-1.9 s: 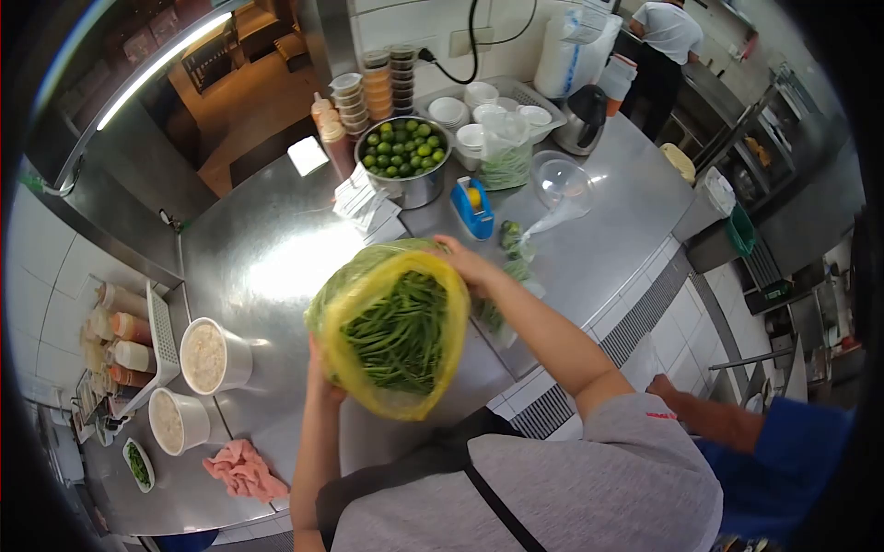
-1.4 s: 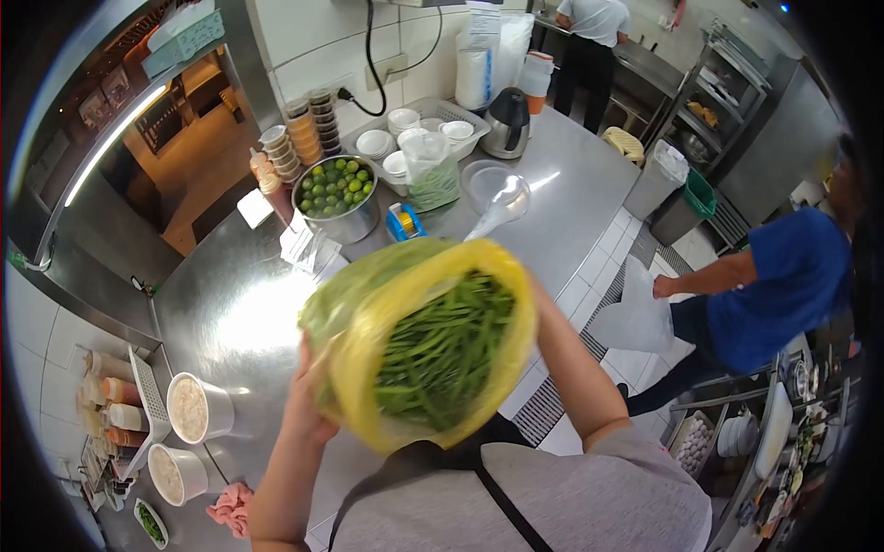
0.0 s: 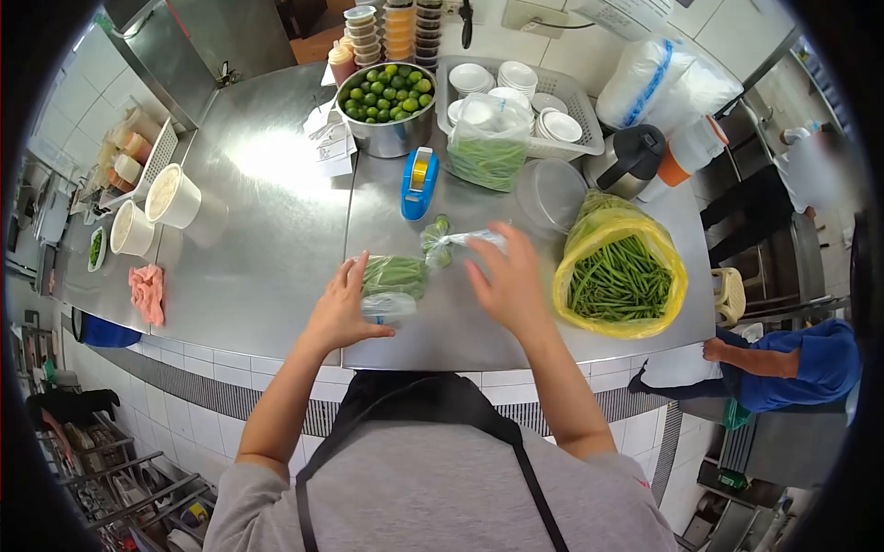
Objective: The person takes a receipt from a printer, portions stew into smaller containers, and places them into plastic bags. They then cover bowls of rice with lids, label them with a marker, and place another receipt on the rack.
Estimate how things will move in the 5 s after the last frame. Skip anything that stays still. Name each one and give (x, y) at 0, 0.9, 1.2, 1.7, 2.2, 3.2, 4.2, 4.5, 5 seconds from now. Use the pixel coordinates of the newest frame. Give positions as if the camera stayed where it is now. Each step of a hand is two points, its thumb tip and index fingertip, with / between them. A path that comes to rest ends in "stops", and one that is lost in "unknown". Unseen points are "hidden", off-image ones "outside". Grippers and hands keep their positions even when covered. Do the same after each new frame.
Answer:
small clear bag of green beans: (391, 286) (496, 250) stops
small knotted clear bag of limes: (441, 243) (536, 225) stops
white lidded tub of rice: (171, 196) (171, 196) (174, 194) (225, 182) (239, 180) (239, 180) (239, 180) (249, 181) (236, 180)
left hand: (383, 317)/(365, 249) (358, 202)/(349, 189) (151, 203)/(151, 211) (193, 167)/(205, 160) (407, 216)/(405, 195) (408, 214)/(404, 219) (199, 180)/(191, 179) (227, 187)/(226, 187) (333, 204)/(333, 189)
right hand: (484, 262)/(487, 237) (416, 179)/(416, 176) (345, 223)/(350, 215) (432, 201)/(438, 202) (417, 183)/(418, 189) (361, 380)/(363, 380) (279, 164)/(288, 173) (269, 184)/(276, 199) (444, 197)/(445, 204)

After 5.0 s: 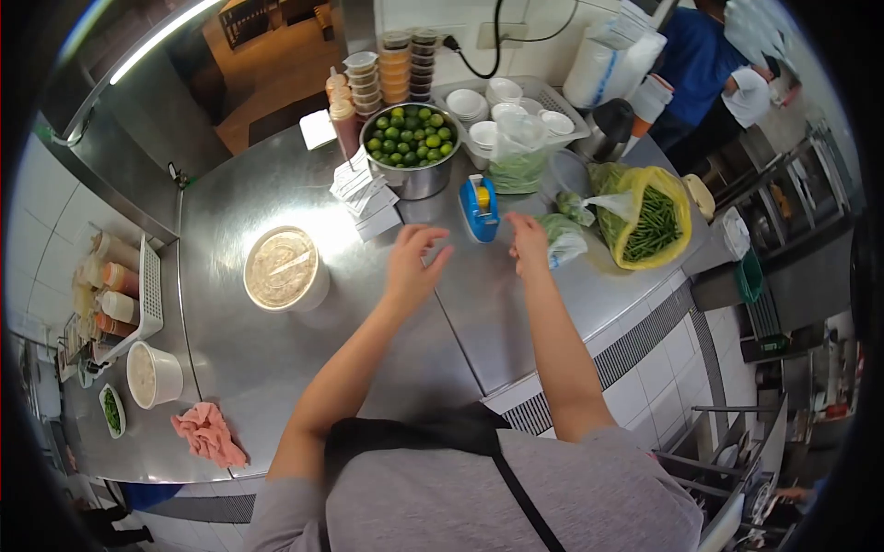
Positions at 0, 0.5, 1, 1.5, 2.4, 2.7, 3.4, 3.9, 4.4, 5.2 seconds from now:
white lidded tub of rice: (151, 374) (151, 374) (151, 374) (151, 374) (151, 374) (154, 371) (160, 372) (340, 364) (405, 306) (403, 309)
left hand: (441, 250)/(436, 235) (489, 231)/(477, 222) (485, 228)/(473, 221) (474, 226)/(469, 231) (110, 389)/(104, 397) (142, 381)/(143, 380) (135, 393)/(152, 366) (305, 379)/(310, 357) (366, 337)/(343, 312) (428, 368)/(416, 358)
right hand: (510, 212)/(508, 218) (524, 307)/(520, 313) (546, 384)/(544, 388) (548, 371)/(545, 377) (163, 363)/(174, 366) (170, 364)/(179, 370) (186, 381)/(180, 361) (364, 387)/(361, 360) outside (620, 199)/(621, 180)

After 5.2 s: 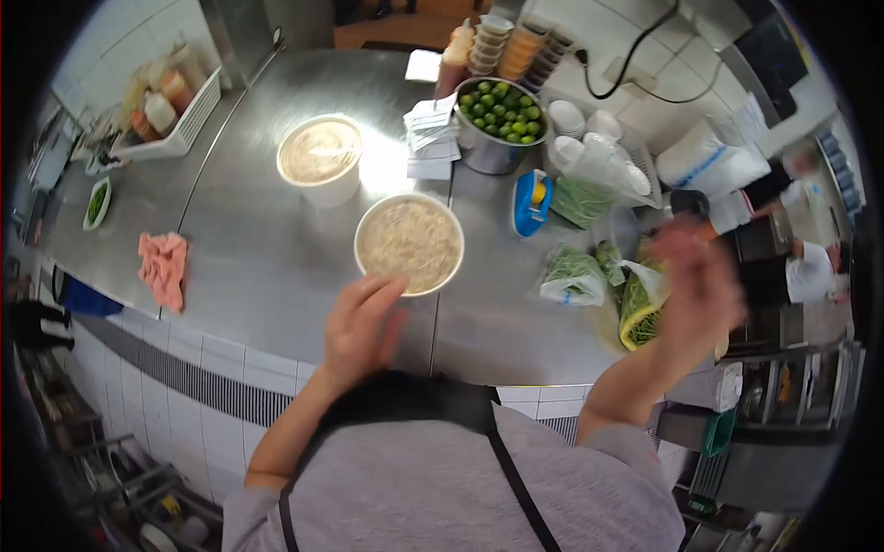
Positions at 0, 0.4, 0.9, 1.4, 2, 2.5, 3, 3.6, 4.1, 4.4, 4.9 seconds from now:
white lidded tub of rice: (409, 244) (409, 244) (399, 251) (395, 264) stops
black marker pen: hidden (497, 314) (437, 217) (417, 234) (413, 243) (406, 244) (409, 245) (412, 243) (420, 239) stops
black marker cap: hidden (449, 346) (348, 256) (349, 277) stops
left hand: (396, 305)/(391, 286) (451, 353)/(436, 356) (364, 238)/(368, 258) (361, 259)/(370, 277) (360, 262)/(366, 284) unknown
right hand: (673, 242)/(681, 225) (487, 277)/(484, 299) (395, 202)/(405, 226) (375, 233)/(396, 252) (371, 239)/(391, 256) (366, 241)/(386, 257) (371, 243)/(388, 258) (374, 240)/(391, 257) (382, 238)/(398, 254) stops

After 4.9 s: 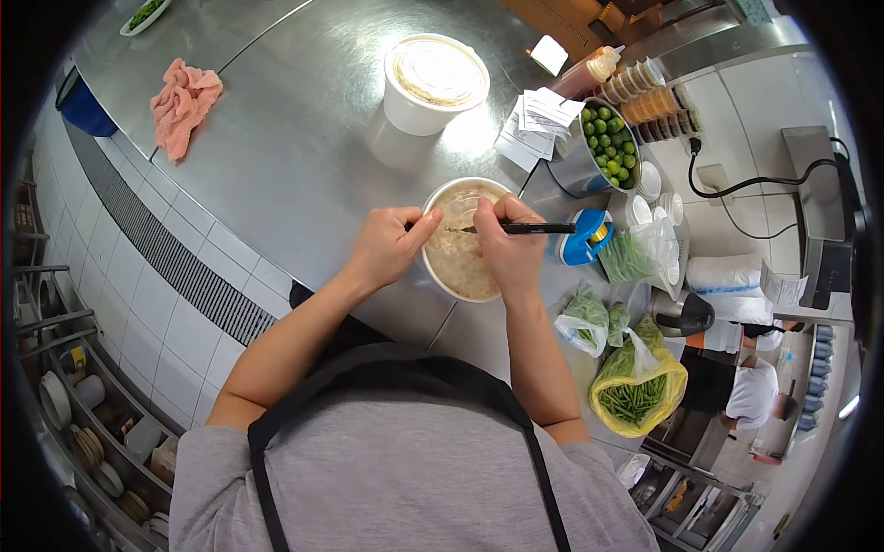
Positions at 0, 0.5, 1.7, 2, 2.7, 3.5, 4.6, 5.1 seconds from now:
black marker pen: (521, 229) (525, 231) (530, 233) (533, 233) (544, 238) (550, 241) stops
right hand: (481, 202)/(489, 229) (486, 207)/(496, 233) (495, 208)/(507, 235) (499, 208)/(511, 236) (507, 214)/(522, 242) (516, 214)/(530, 243) (527, 216)/(537, 245) (525, 216)/(539, 245)

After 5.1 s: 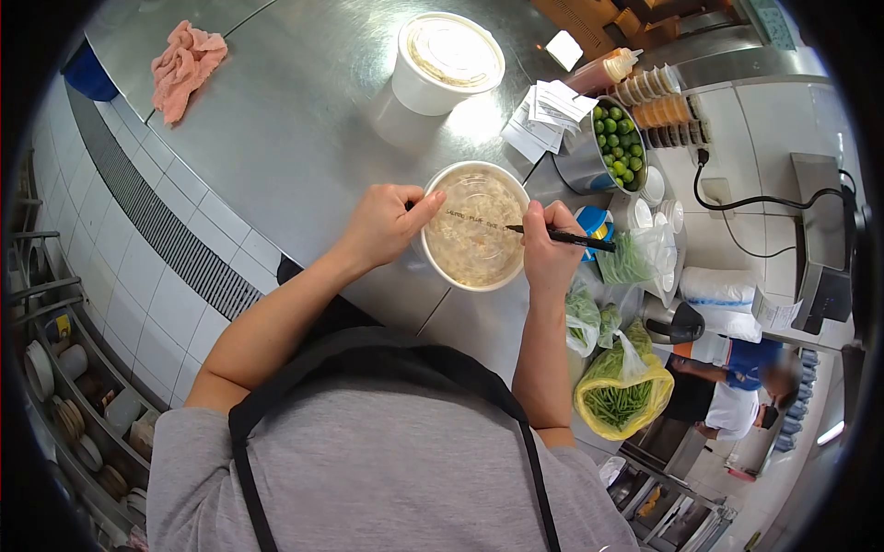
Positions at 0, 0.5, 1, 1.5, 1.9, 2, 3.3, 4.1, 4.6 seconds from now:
white lidded tub of rice: (449, 59) (449, 59) (436, 98) (451, 214) stops
white lidded tub of rice: (475, 226) (537, 216) (562, 212) stops
black marker pen: (561, 237) (600, 258) (569, 259) (512, 218) (489, 210) (484, 210) (492, 211) (502, 211) (502, 212)
black marker cap: (409, 206) (391, 151) (376, 103) (374, 212) stops
left hand: (438, 198)/(430, 213) (452, 109)/(441, 124) (396, 100)/(379, 85) (409, 201)/(383, 226) stops
right hand: (531, 206)/(543, 237) (608, 220)/(582, 235) (567, 215)/(539, 227) (463, 179)/(471, 208) (440, 179)/(453, 209) (438, 178)/(455, 211) (449, 181)/(460, 209) (457, 182)/(464, 207) (460, 184)/(471, 210)

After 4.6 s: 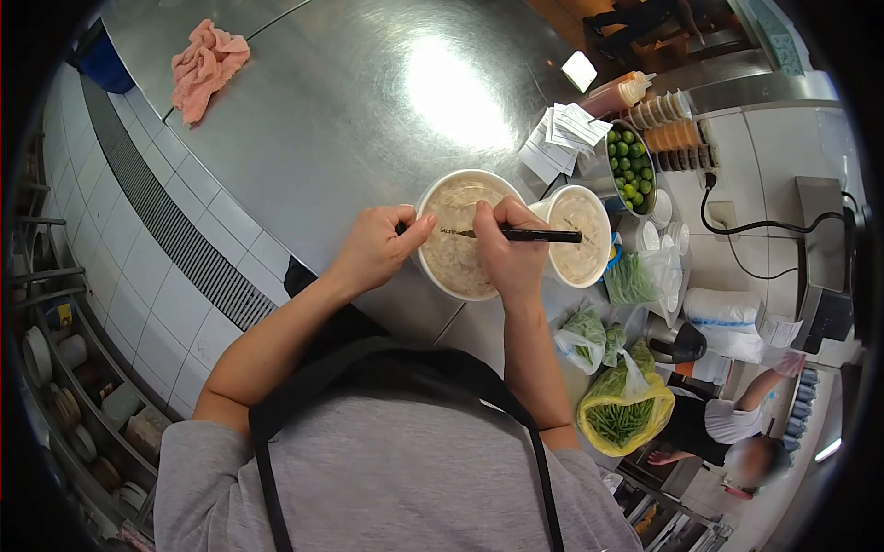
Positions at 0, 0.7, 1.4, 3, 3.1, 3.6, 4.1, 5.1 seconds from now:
white lidded tub of rice: (471, 235) (471, 235) (470, 234) (473, 236) (472, 236) (472, 235) (471, 235) (515, 159)
black marker pen: (522, 235) (534, 237) (535, 240) (549, 246) (549, 246) (550, 246) (561, 247) (609, 254)
black marker cap: (401, 228) (401, 227) (400, 227) (400, 227) (400, 227) (400, 227) (400, 227) (498, 141)
left hand: (429, 221)/(411, 243) (432, 220)/(413, 242) (432, 220)/(416, 240) (433, 218)/(414, 242) (432, 218)/(413, 243) (431, 220)/(417, 243) (431, 218)/(415, 242) (511, 123)/(511, 72)
right hand: (484, 206)/(492, 232) (490, 208)/(504, 237) (499, 209)/(510, 239) (513, 215)/(525, 247) (514, 215)/(526, 247) (517, 217)/(530, 246) (525, 217)/(540, 249) (618, 218)/(601, 238)

